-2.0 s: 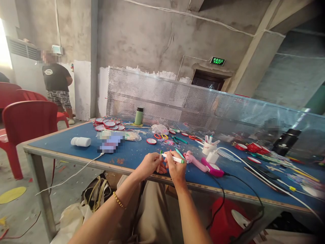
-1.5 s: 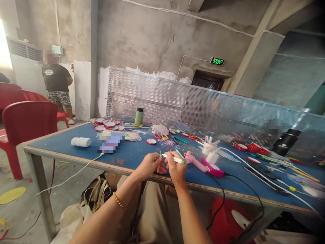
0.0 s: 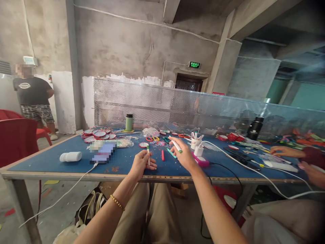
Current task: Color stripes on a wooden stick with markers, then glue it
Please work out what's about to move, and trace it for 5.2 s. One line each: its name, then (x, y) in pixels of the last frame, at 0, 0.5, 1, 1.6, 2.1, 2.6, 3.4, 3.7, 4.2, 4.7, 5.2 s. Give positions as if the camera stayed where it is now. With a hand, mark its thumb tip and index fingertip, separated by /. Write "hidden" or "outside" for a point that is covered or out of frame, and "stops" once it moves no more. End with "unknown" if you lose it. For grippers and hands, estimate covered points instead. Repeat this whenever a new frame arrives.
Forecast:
white and green marker: (176, 146) (172, 155) (167, 157) (167, 157) (167, 157) hidden hidden hidden hidden hidden hidden
coral red marker: (163, 155) (163, 155) (163, 155) (160, 158) (172, 142) (166, 152) (166, 155) (166, 153) (169, 156) (166, 156) (165, 156)
left hand: (153, 152)/(151, 156) (156, 157)/(154, 160) (157, 157)/(154, 160) (157, 156)/(154, 158) (154, 152)/(151, 155) (155, 152)/(154, 157) (156, 157)/(155, 157) (157, 157)/(154, 159) (158, 161)/(155, 161) (160, 158)/(157, 163) (160, 158)/(156, 163)
right hand: (172, 148)/(168, 140) (175, 152)/(171, 154) (168, 153)/(167, 156) (160, 155)/(163, 158) (172, 140)/(170, 144) (162, 147)/(161, 148) (161, 149)/(159, 150) (160, 148)/(159, 149) (161, 151)/(158, 153) (159, 151)/(157, 153) (158, 151)/(156, 153)

